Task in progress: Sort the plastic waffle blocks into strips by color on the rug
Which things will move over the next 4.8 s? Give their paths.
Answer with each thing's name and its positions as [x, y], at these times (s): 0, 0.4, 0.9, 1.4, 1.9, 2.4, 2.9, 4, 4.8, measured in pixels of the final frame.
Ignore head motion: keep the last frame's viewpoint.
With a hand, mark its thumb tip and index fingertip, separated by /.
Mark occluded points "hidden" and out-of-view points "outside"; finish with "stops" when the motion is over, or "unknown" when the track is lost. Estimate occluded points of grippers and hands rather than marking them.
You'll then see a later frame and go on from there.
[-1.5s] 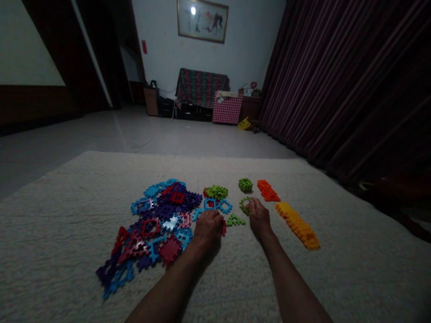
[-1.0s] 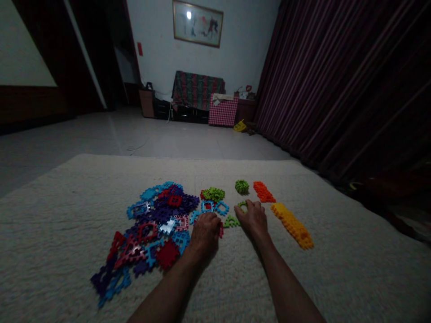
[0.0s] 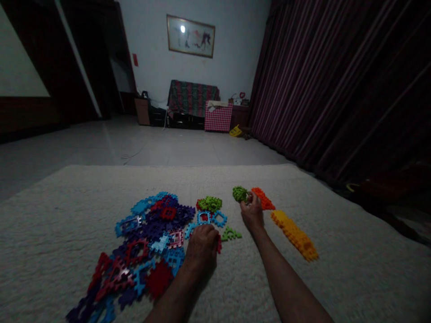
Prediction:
green square waffle frame: [247, 197] [247, 197] [248, 197] [248, 213] stops
right hand: [244, 200]/[249, 192] [243, 202]/[249, 189] [246, 201]/[246, 192] [238, 194]/[243, 187] [228, 194]/[240, 183] [234, 198]/[239, 186] [241, 187]/[246, 180] [236, 198]/[242, 184] unknown

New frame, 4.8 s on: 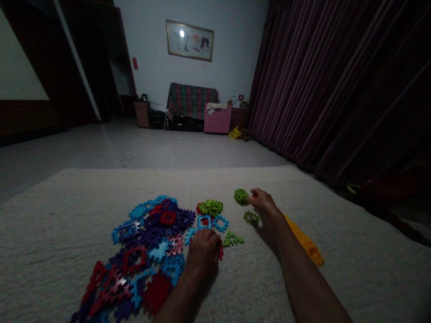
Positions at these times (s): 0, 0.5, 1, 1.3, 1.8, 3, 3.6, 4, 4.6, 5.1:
green square waffle frame: [251, 217] [250, 208] [250, 201] [252, 198] [249, 199] [234, 208] [234, 206] [249, 201] [248, 201] [245, 201]

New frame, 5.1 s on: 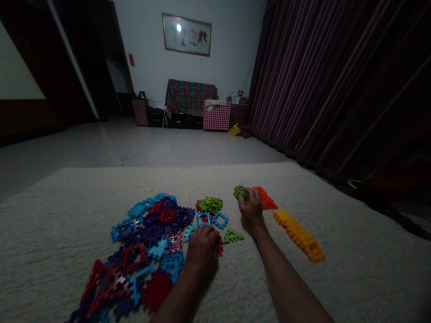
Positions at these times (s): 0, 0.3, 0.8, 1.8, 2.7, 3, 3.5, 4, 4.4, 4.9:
green square waffle frame: hidden [217, 204] [224, 204] [238, 217] [248, 202] [248, 202] stops
right hand: [240, 196]/[241, 190] [217, 208]/[214, 198] [220, 205]/[218, 200] [237, 222]/[236, 211] [243, 203]/[250, 194] [242, 204]/[249, 194] [240, 201]/[251, 190] [239, 199]/[251, 189] [239, 200]/[251, 189] [233, 202]/[231, 193]

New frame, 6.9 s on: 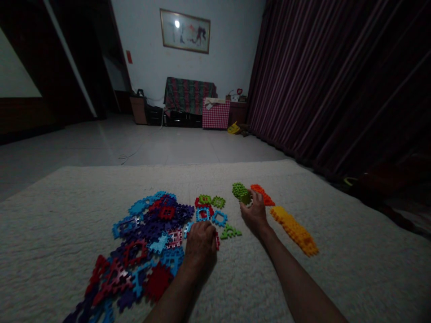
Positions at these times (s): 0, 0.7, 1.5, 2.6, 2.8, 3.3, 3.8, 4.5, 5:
green square waffle frame: [218, 202] [218, 202] [218, 202] [218, 202] [218, 202] [218, 202] [218, 202] [238, 214] [235, 215]
left hand: [211, 234]/[216, 235] [212, 234]/[216, 235] [210, 232]/[215, 221] [203, 235]/[203, 233] stops
right hand: [242, 201]/[246, 189] [242, 201]/[247, 190] [220, 215]/[214, 210] [223, 214]/[217, 214] [220, 216]/[215, 217] [225, 213]/[221, 209] [216, 206]/[218, 196] [241, 209]/[237, 204] [231, 215]/[235, 209]

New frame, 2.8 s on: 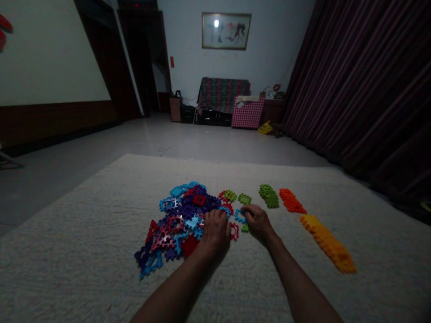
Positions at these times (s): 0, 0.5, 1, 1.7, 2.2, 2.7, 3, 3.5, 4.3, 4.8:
green square waffle frame: [244, 199] [244, 199] [244, 199] [263, 214] [260, 214] [277, 201] [274, 201] stops
green square waffle lattice: [230, 196] [230, 196] [230, 196] [230, 196] [230, 196] [230, 196] [230, 196] [230, 196] [229, 195] [240, 197]
right hand: [246, 211]/[240, 212] [250, 210]/[247, 206] [242, 203]/[244, 194] [267, 209]/[263, 204] [256, 214]/[260, 209] [271, 204]/[279, 194] [268, 204]/[277, 194] [256, 207]/[253, 200] [234, 201]/[230, 195] [245, 195]/[240, 193]

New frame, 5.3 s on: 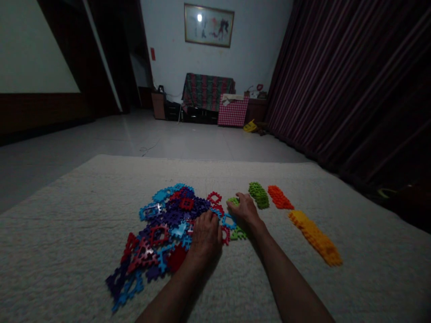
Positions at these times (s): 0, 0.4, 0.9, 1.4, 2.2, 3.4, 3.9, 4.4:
green square waffle lattice: [234, 203] [245, 199] [266, 203] [264, 204] [264, 204] [264, 204] [264, 204] hidden
green triangular waffle block: [238, 234] [238, 234] [238, 234] [238, 234] [237, 221] [260, 221] [259, 216] [266, 207]
left hand: [218, 226]/[220, 222] [218, 225]/[219, 222] [217, 225]/[219, 222] [218, 225]/[218, 223] [215, 233]/[216, 230] [216, 236]/[220, 232] stops
right hand: [230, 202]/[235, 195] [242, 203]/[246, 191] [262, 204]/[270, 196] [260, 206]/[265, 195] [235, 230]/[232, 217] [264, 225]/[259, 215] [255, 219]/[262, 208] [260, 210]/[269, 199]

